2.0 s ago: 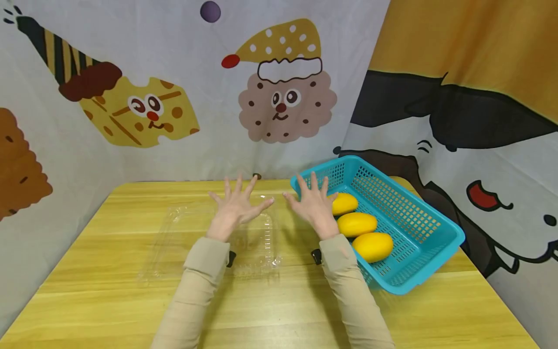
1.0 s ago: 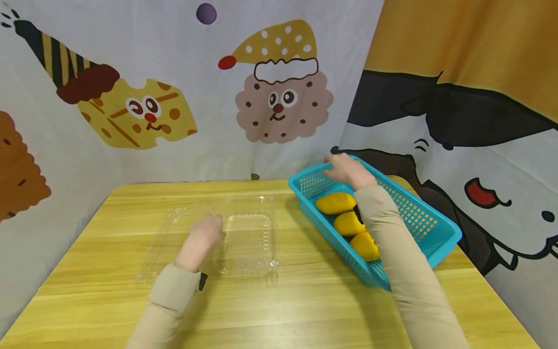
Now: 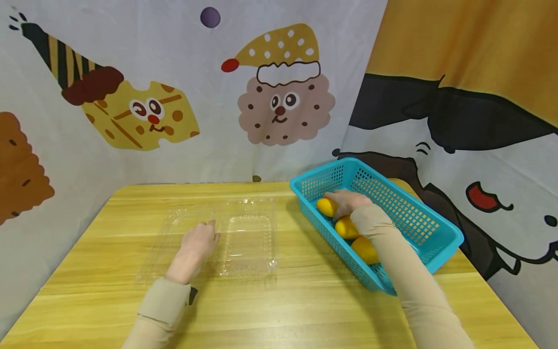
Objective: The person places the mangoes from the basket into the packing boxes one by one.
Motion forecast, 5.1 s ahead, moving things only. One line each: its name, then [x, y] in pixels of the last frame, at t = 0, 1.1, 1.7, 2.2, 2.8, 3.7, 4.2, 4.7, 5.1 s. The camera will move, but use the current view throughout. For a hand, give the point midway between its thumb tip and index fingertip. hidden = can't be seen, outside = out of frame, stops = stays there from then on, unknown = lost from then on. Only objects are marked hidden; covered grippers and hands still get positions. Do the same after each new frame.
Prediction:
yellow mango: [335, 207] [332, 204] [334, 191] [324, 180] [297, 184] [256, 203] [247, 214] [243, 221] [239, 223]
right hand: [330, 207] [328, 204] [330, 191] [319, 182] [291, 186] [250, 202] [242, 216] [239, 218] [237, 221]

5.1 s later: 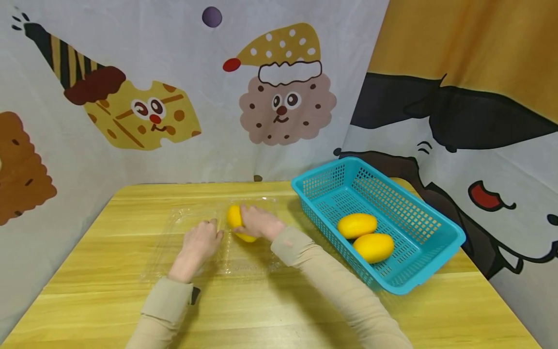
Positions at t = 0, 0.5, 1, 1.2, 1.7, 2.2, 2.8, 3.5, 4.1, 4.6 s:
right hand: [238, 220] [238, 219] [241, 209] [244, 200] [271, 173] [304, 170] [337, 207] [350, 230] [347, 226] [342, 224]

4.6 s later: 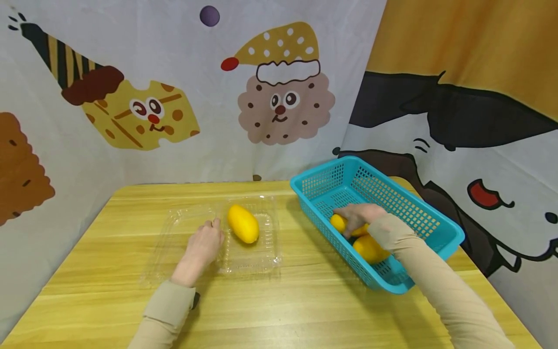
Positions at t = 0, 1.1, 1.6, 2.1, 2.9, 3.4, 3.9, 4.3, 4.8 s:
yellow mango: [349, 224] [331, 195] [301, 191] [274, 203] [261, 215] [260, 216] [263, 217] [265, 219] [266, 221]
right hand: [341, 223] [318, 190] [290, 186] [263, 197] [252, 206] [254, 207] [254, 207] [256, 204] [261, 187]

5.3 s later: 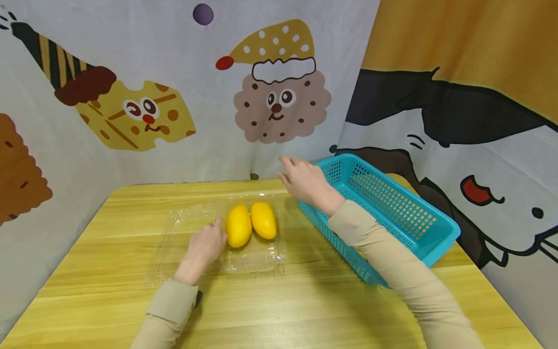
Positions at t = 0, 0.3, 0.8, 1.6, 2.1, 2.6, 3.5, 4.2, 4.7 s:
yellow mango: [361, 254] [361, 254] [361, 254] [372, 246] [370, 247] [364, 244] [337, 205] [287, 215] [259, 237]
right hand: [279, 166] [301, 171] [330, 193] [355, 249] [363, 252] [354, 242] [327, 209] [278, 217] [251, 239]

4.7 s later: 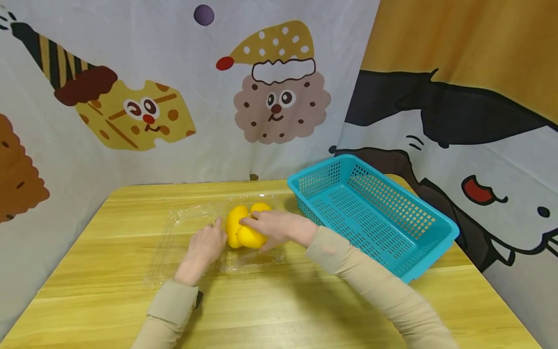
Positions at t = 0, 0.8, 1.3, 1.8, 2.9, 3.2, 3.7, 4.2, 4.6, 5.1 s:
yellow mango: [258, 237] [252, 252] stops
clear plastic clamshell box: [225, 237] [225, 237] [225, 237] [225, 237] [223, 236] [222, 233] [226, 229] [238, 227] [248, 229] [253, 230]
left hand: [223, 225] [223, 226] [223, 226] [223, 226] [158, 243] [147, 232] [159, 208] [199, 195] [233, 200] [243, 217]
right hand: [251, 239] [245, 254] [261, 216] [278, 208] [279, 210] [279, 210] [279, 208] [279, 209] [279, 208] [280, 205]

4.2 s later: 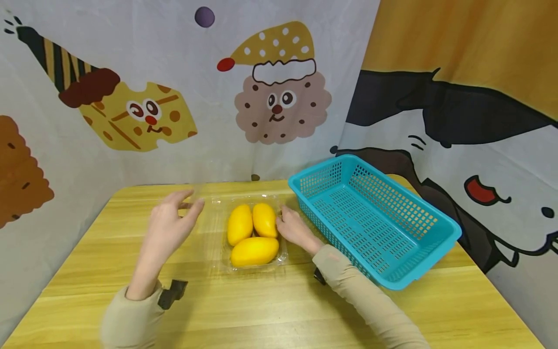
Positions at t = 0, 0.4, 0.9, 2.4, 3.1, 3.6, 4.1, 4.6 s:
clear plastic clamshell box: [238, 227] [249, 229] [253, 230] stops
left hand: [199, 195] [233, 200] [243, 217] unknown
right hand: [280, 210] [280, 209] [281, 205] [275, 197] [279, 206] [283, 233] [285, 255] [283, 264]

